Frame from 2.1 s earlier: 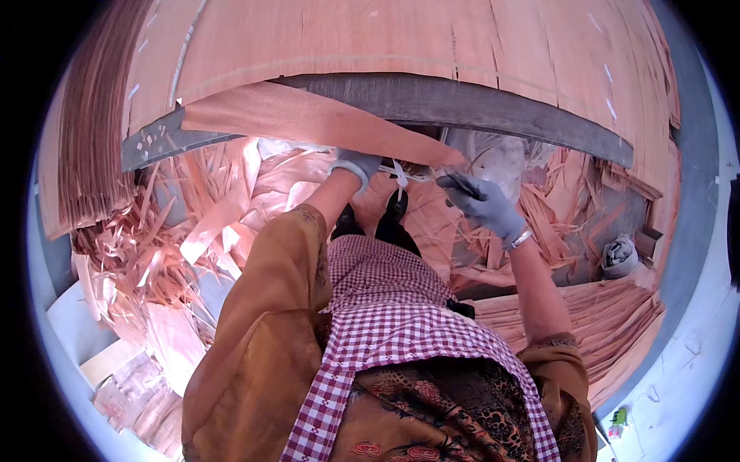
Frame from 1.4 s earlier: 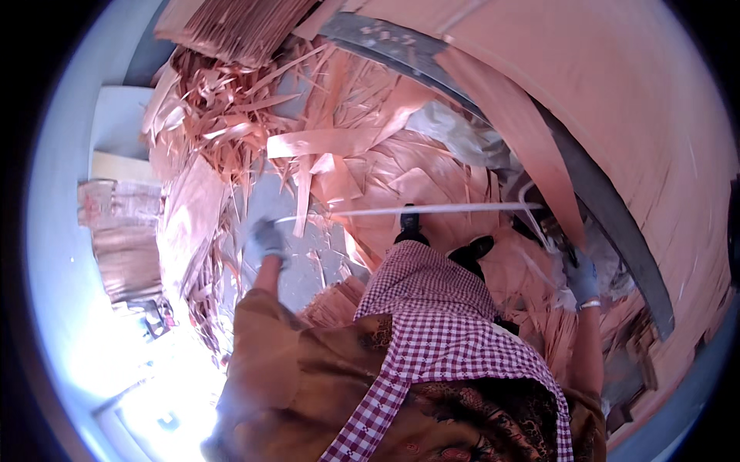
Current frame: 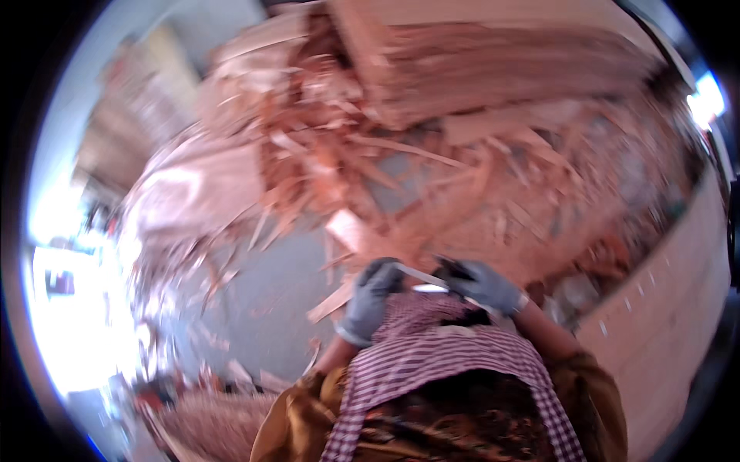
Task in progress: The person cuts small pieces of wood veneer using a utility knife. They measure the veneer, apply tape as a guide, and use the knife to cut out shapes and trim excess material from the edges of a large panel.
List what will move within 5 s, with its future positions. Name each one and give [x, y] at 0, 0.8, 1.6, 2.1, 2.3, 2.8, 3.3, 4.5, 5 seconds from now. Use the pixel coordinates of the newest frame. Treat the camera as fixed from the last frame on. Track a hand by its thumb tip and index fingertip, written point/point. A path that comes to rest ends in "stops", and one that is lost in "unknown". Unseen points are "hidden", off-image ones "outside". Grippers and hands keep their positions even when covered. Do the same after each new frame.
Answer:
black utility knife: [453, 268] [569, 170] [617, 199] [602, 227] [582, 216] [551, 176] [581, 172] [694, 118] [708, 138]
white paper tape strip: [421, 275] [512, 109] [594, 106] [580, 90] [570, 86] [520, 141] [546, 134] hidden hidden
long veneer strip: hidden [574, 143] [574, 143] [574, 143] [574, 143] [568, 150] [585, 133] [646, 134] [679, 121]
left hand: [393, 271]/[401, 269] [440, 47]/[444, 49] [554, 25]/[554, 24] outside [562, 17]/[563, 18] [516, 109]/[516, 111] [539, 118]/[539, 120] [652, 143]/[650, 150] [696, 133]/[695, 138]
right hand: [447, 283]/[446, 284] [562, 173]/[560, 178] [613, 197]/[611, 199] [597, 226]/[595, 228] [581, 217]/[578, 223] [549, 177]/[547, 180] [579, 173]/[579, 172] [699, 129]/[698, 124] [709, 144]/[711, 143]

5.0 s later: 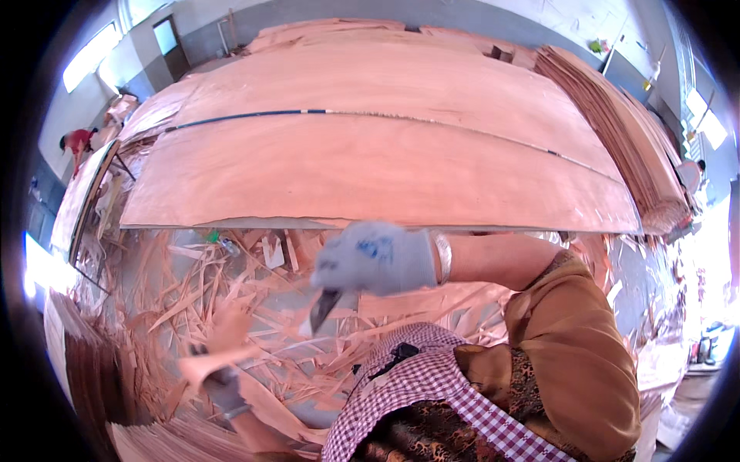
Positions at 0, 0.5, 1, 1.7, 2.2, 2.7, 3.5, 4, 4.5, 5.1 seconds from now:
black utility knife: [324, 307] [433, 182] [465, 214] [374, 183] [395, 220] [399, 220] [347, 204] [228, 208] [208, 218] [331, 205]
white paper tape strip: hidden [240, 254] [248, 271] [217, 236] [227, 243] [219, 252] [215, 257] [214, 230] [215, 240] [217, 253]
long veneer strip: [225, 352] [280, 185] [285, 208] [236, 180] [241, 195] [236, 202] [215, 200] [228, 198] [230, 206] [243, 210]
left hand: [240, 319]/[238, 307] [249, 205]/[238, 188] [223, 269]/[227, 264] [206, 194]/[212, 203] [198, 215]/[200, 218] [202, 216]/[201, 226] [200, 234]/[194, 230] [209, 227]/[201, 223] [211, 224]/[195, 220] [204, 227]/[190, 219]
right hand: [344, 289]/[324, 284] [446, 181]/[438, 172] [477, 220]/[463, 208] [357, 196]/[359, 195] [383, 232]/[385, 232] [388, 231]/[391, 233] [347, 217]/[353, 217] [231, 210]/[235, 211] [216, 215]/[221, 216] [334, 209]/[345, 207]

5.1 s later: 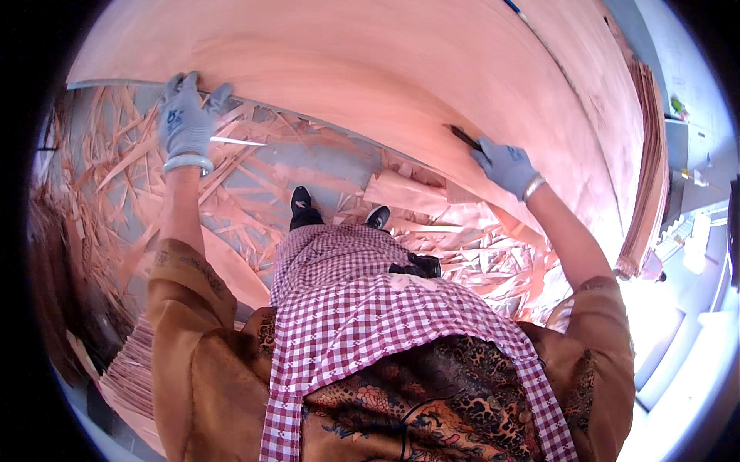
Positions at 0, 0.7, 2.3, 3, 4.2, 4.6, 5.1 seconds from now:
black utility knife: [466, 137] [509, 204] [621, 306] [560, 265] [513, 146] [489, 155] [487, 159]
white paper tape strip: [237, 141] [427, 184] [423, 182] [417, 186] [481, 167] [468, 171] [466, 168]
long veneer strip: [358, 106] [472, 165] [459, 160] [450, 159] [431, 146] [440, 145] [449, 156]
left hand: [217, 88]/[187, 71] [436, 160]/[414, 119] [432, 160]/[410, 122] [432, 151]/[415, 123] [421, 141]/[421, 121] [428, 154]/[432, 129] [441, 153]/[457, 124]
right hand: [475, 153]/[482, 151] [516, 221]/[520, 219] [619, 327]/[614, 328] [553, 271]/[550, 277] [491, 157]/[479, 153] [475, 169]/[466, 167] [474, 175]/[466, 179]

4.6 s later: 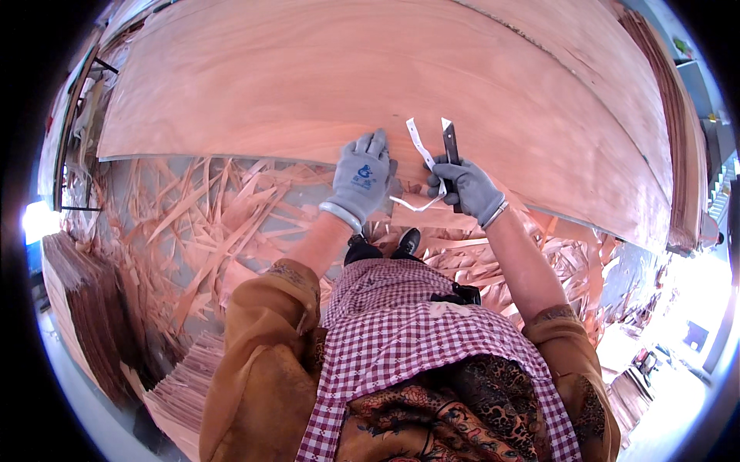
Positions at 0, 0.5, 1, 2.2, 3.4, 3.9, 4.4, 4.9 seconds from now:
black utility knife: [451, 147] [448, 151] [418, 164] [215, 122] [296, 136] [498, 181] [510, 177] [513, 219]
white paper tape strip: [434, 170] [429, 167] hidden [255, 158] hidden [467, 234] [513, 194] [515, 210]
long veneer strip: [399, 152] [410, 160] [437, 158] [401, 159] stops
left hand: [389, 164]/[386, 139] [401, 160]/[409, 127] [401, 170]/[418, 144] [222, 162]/[209, 142] [287, 149]/[288, 122] [368, 192]/[375, 166] [499, 229]/[504, 198] [499, 219]/[511, 188]
right hand: [438, 165]/[432, 166] [436, 171]/[434, 178] [412, 186]/[413, 188] [223, 143]/[228, 138] [298, 159]/[304, 158] [503, 204]/[504, 201] [514, 196]/[519, 194] [519, 227]/[521, 225]

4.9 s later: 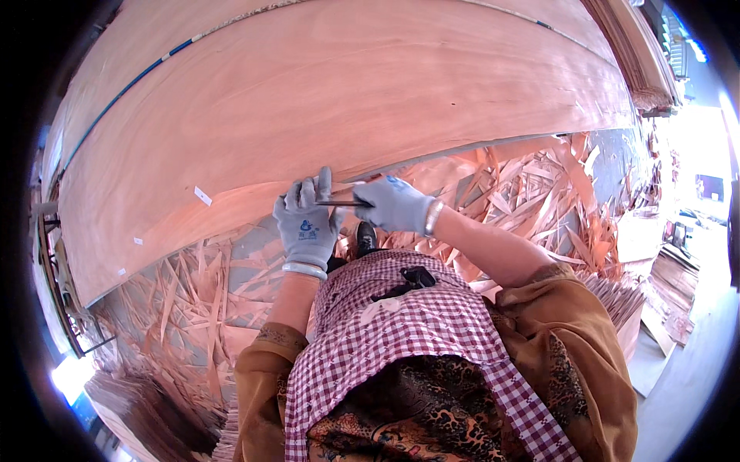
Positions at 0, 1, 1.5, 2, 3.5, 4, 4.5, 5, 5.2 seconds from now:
black utility knife: [345, 203] [283, 166] [250, 241] [208, 225] [277, 199] [415, 162] [333, 235] [361, 213] [405, 196]
white paper tape strip: [345, 191] [317, 198] [247, 260] [227, 274] [233, 271] [248, 260] [314, 246] [349, 247] [361, 247]
left hand: [337, 209]/[324, 172] [301, 201]/[274, 178] [250, 262]/[256, 260] [224, 277]/[221, 271] [234, 272]/[232, 263] [244, 261]/[242, 254] [305, 260]/[301, 247] [318, 245]/[316, 229] [240, 261]/[240, 246]
right hand: [355, 208]/[364, 201] [296, 182]/[305, 178] [257, 258]/[258, 247] [218, 226]/[229, 212] [290, 200]/[298, 188] [427, 170]/[436, 161] [328, 259]/[313, 238] [354, 236]/[351, 226] [397, 221]/[397, 212]

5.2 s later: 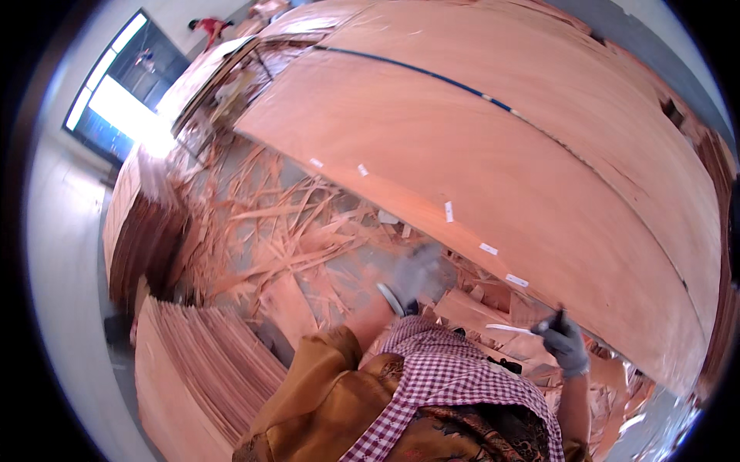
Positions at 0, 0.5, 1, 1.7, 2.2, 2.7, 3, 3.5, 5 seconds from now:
black utility knife: [558, 320] [505, 354] [536, 326] [572, 286] [578, 235] [457, 169] [454, 135] [442, 121] [560, 263]
long veneer strip: [439, 229] [439, 229] [439, 229] [434, 195] hidden hidden hidden hidden hidden
large veneer sheet: [474, 173] [474, 173] [474, 173] [466, 148] [423, 134] [412, 120] [399, 120] [401, 111] [484, 158]
left hand: [429, 262]/[436, 254] [309, 172]/[314, 172] [283, 169]/[283, 162] [316, 115]/[315, 116] [363, 149]/[365, 131] [369, 142]/[369, 128] [364, 145]/[341, 122] [358, 141]/[338, 117] [340, 159]/[346, 134]
right hand: [544, 330]/[545, 326] [497, 370]/[498, 355] [458, 343]/[466, 341] [558, 289]/[563, 282] [573, 239]/[575, 233] [456, 177]/[467, 153] [440, 135]/[448, 138] [440, 133]/[448, 110] [551, 256]/[548, 248]

